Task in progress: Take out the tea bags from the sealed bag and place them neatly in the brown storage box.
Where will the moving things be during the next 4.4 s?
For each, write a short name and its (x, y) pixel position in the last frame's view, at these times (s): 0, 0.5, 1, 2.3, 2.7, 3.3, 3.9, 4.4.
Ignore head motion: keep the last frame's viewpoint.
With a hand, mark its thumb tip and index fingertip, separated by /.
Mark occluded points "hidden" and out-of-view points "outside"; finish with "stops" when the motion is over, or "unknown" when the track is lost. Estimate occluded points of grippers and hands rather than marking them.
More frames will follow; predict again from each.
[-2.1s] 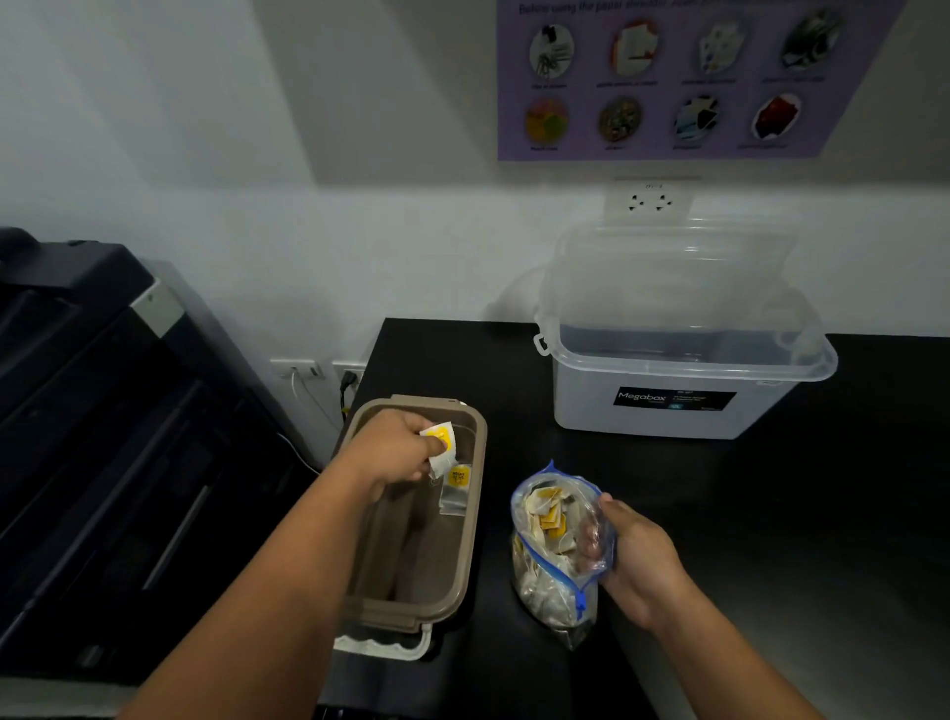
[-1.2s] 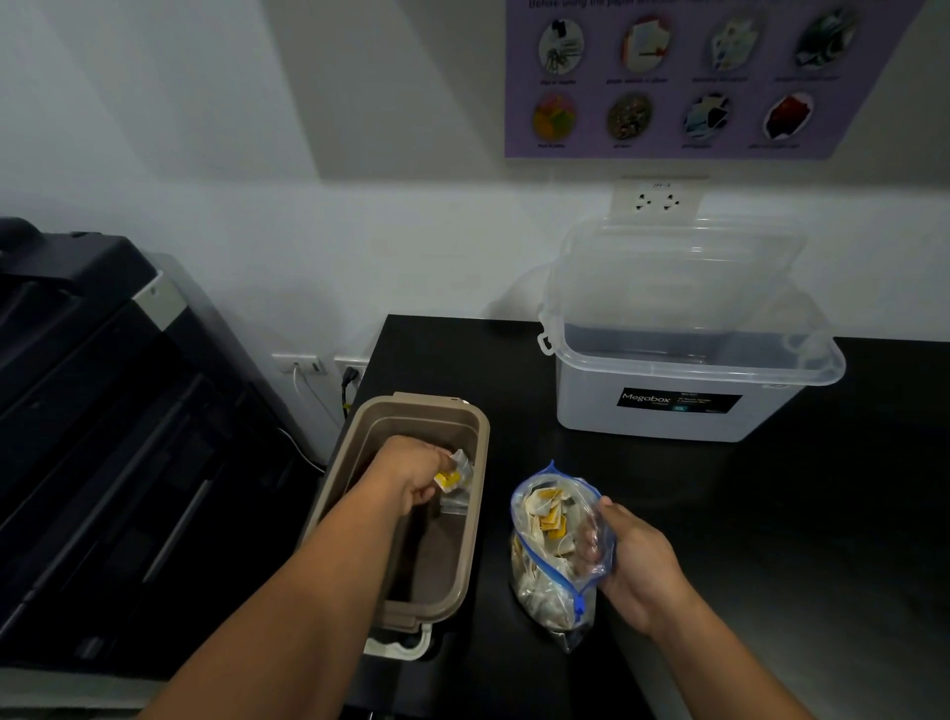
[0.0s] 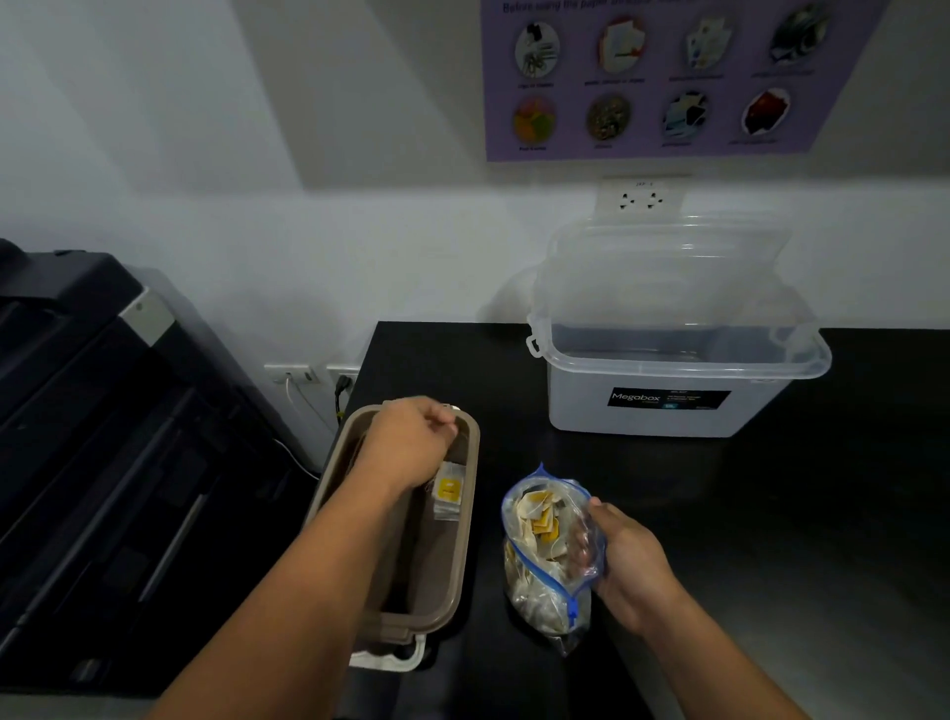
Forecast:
clear zip bag with blue seal: (551, 557) (565, 570) (574, 569) (548, 549) (548, 548) (548, 548) (565, 575) (551, 563)
left hand: (452, 427)/(457, 423) (535, 510)/(529, 493) (543, 510)/(538, 495) (436, 472)/(446, 465) (448, 481)/(443, 468) (470, 433)/(469, 428) (566, 548)/(536, 506) (540, 450)/(544, 450)
right hand: (589, 505)/(564, 512) (595, 505)/(569, 513) (600, 501)/(580, 514) (581, 500)/(566, 517) (581, 498)/(574, 521) (579, 499)/(567, 518) (591, 501)/(572, 516) (587, 500)/(584, 521)

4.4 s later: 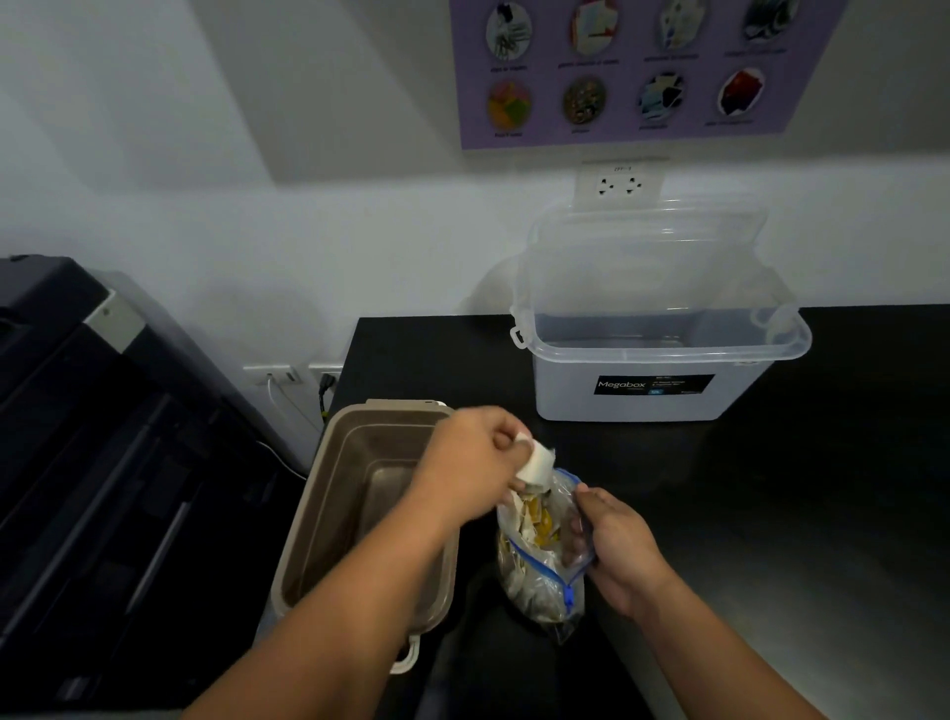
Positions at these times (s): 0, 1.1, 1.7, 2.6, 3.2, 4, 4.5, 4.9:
clear zip bag with blue seal: (543, 555) (537, 544) (539, 544) (537, 544) (536, 546) (561, 613) (560, 591) (553, 588)
tea bag with yellow tag: (536, 465) (426, 549) (433, 550) (433, 538) stops
left hand: (527, 444)/(532, 444) (421, 544)/(423, 526) (413, 554)/(421, 550) (413, 548)/(403, 548) (425, 489)/(402, 502) (557, 599)/(573, 589) (565, 531)/(556, 527) (534, 519)/(557, 507)
right hand: (576, 490)/(574, 512) (567, 493)/(553, 510) (569, 492)/(548, 501) (569, 490)/(553, 509) (552, 501)/(544, 504) (576, 520)/(558, 522) (584, 511)/(567, 515) (581, 508)/(564, 510)

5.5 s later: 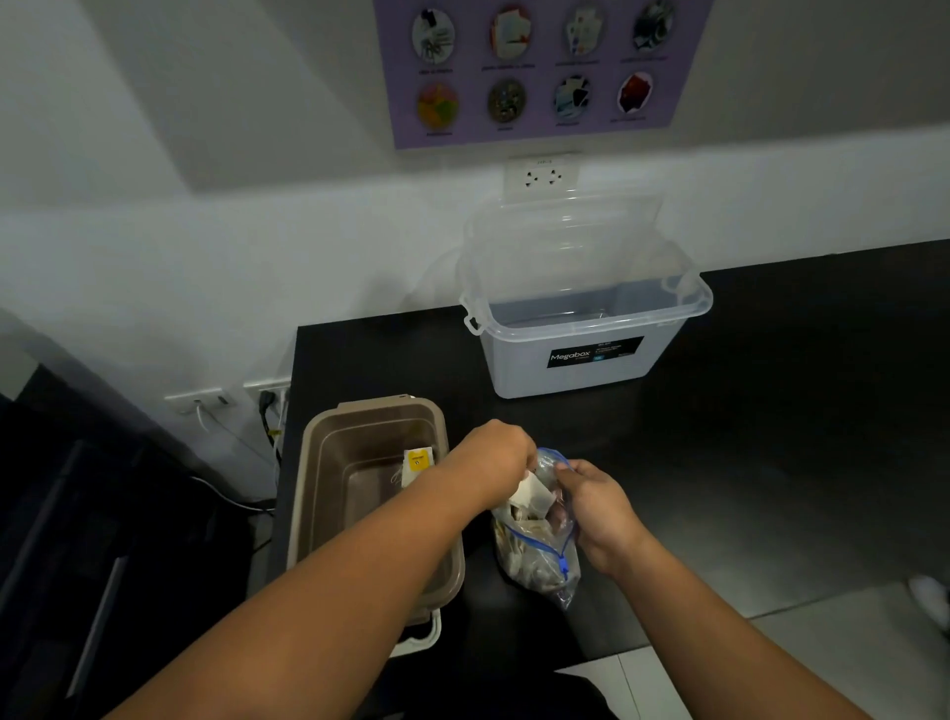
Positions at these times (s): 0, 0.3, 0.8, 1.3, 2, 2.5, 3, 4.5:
clear zip bag with blue seal: (537, 542) (535, 540) (538, 539) (527, 512) (521, 514) stops
tea bag with yellow tag: (531, 496) (532, 492) (530, 499) (464, 410) (410, 471) (418, 502) (409, 521) (427, 528)
left hand: (522, 469)/(530, 461) (509, 473)/(515, 469) (527, 483)/(536, 471) (455, 434)/(467, 402) (413, 473)/(420, 467) (411, 506)/(417, 503) (402, 510)/(406, 514) (391, 505)/(392, 500)

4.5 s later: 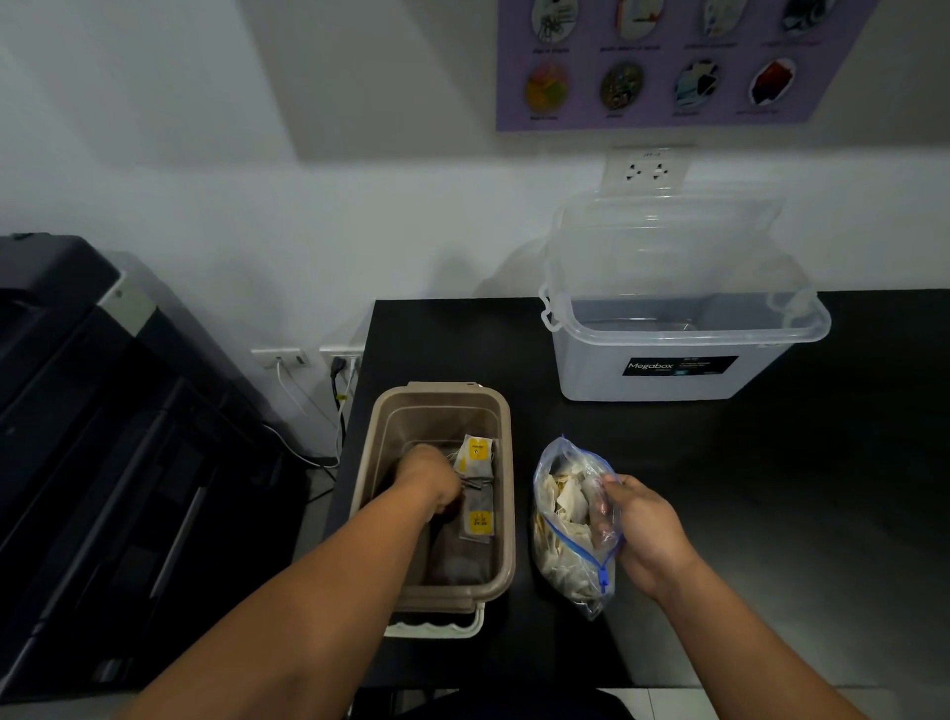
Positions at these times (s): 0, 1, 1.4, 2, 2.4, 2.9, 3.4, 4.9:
clear zip bag with blue seal: (573, 524) (576, 528) (576, 535) (589, 558) (579, 536) (571, 533) (570, 533) (611, 565)
tea bag with yellow tag: hidden hidden hidden hidden (573, 449) (461, 482) (471, 507) (485, 508)
left hand: (445, 488)/(446, 483) (455, 502)/(444, 491) (557, 428)/(556, 435) (581, 511)/(581, 492) (564, 435)/(570, 425) (455, 468)/(471, 463) (464, 503)/(446, 495) (607, 526)/(594, 522)
right hand: (603, 483)/(585, 485) (605, 487)/(587, 489) (606, 489)/(589, 495) (617, 489)/(600, 495) (607, 485)/(592, 491) (601, 486)/(583, 487) (601, 488)/(582, 491) (632, 499)/(614, 497)

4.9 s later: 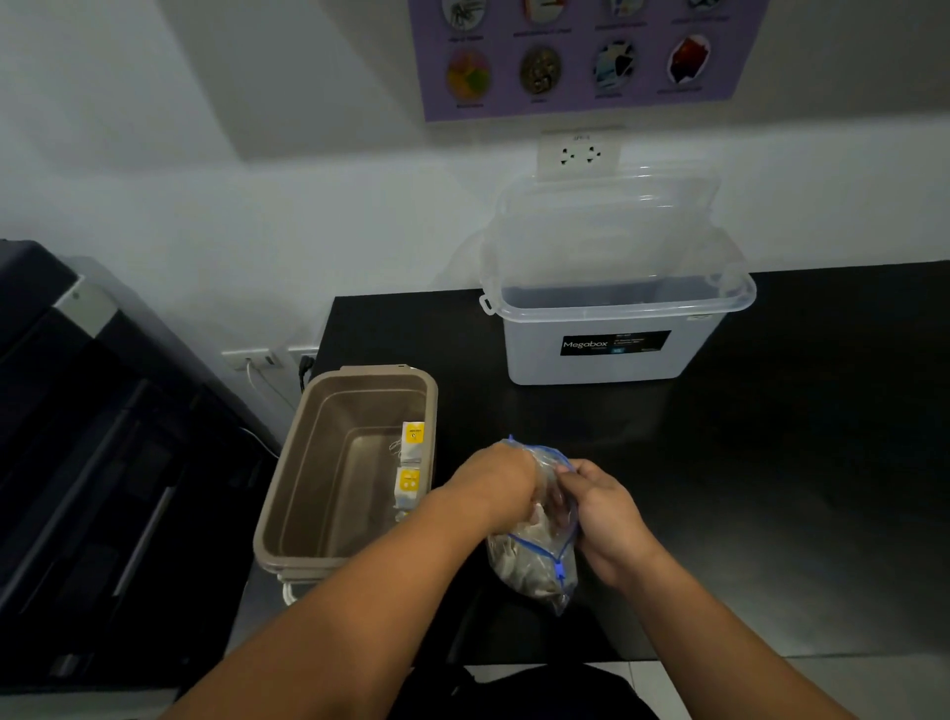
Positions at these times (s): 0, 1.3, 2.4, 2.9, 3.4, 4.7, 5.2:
clear zip bag with blue seal: (536, 539) (516, 493) (516, 497) (519, 498) (538, 522) (519, 503) (518, 505)
tea bag with yellow tag: hidden (386, 462) (407, 496) stops
tea bag with yellow tag: hidden hidden hidden hidden hidden (416, 398) (381, 458)
left hand: (532, 500)/(523, 498) (395, 449)/(368, 475) unknown
right hand: (557, 473)/(541, 472) (539, 449)/(526, 451) (539, 453)/(524, 455) (542, 454)/(528, 459) (558, 458)/(541, 462) (540, 454)/(526, 456) (540, 455)/(527, 459)

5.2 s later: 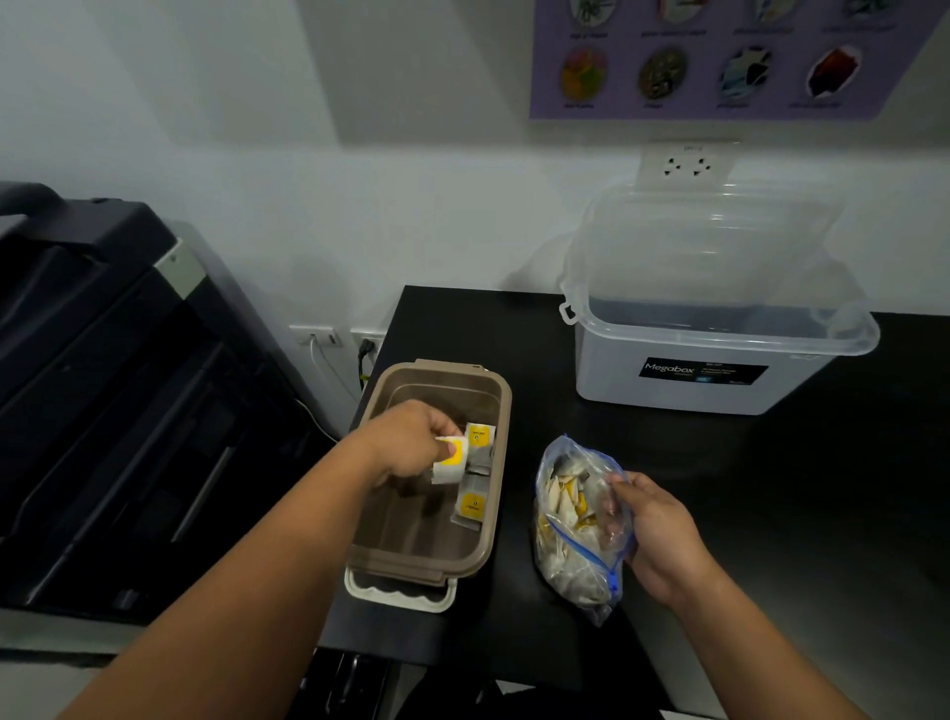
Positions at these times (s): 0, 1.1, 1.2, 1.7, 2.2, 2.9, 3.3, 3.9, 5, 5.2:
clear zip bag with blue seal: (580, 527) (580, 529) (580, 529) (589, 548) (595, 554) (596, 552) (586, 543) (575, 522) (560, 524) (561, 524)
tea bag with yellow tag: (450, 459) (472, 491) (472, 487) (472, 487) (472, 487) (472, 487) (472, 487) (472, 487) hidden hidden
tea bag with yellow tag: hidden hidden hidden hidden hidden (600, 498) (588, 508) (509, 428) (469, 493) (470, 494)
left hand: (454, 445)/(464, 443) (446, 480)/(443, 461) (447, 455)/(448, 445) (595, 489)/(593, 485) (570, 507)/(566, 482) (594, 497)/(595, 493) (572, 502)/(592, 488) (524, 409)/(533, 407) (460, 502)/(467, 473) (449, 494)/(446, 478)
right hand: (610, 479)/(595, 480) (612, 484)/(595, 485) (609, 484)/(597, 483) (609, 518)/(608, 517) (621, 522)/(612, 521) (619, 518)/(608, 512) (609, 516)/(601, 506) (602, 515)/(595, 507) (587, 514)/(578, 507) (587, 518)/(579, 509)

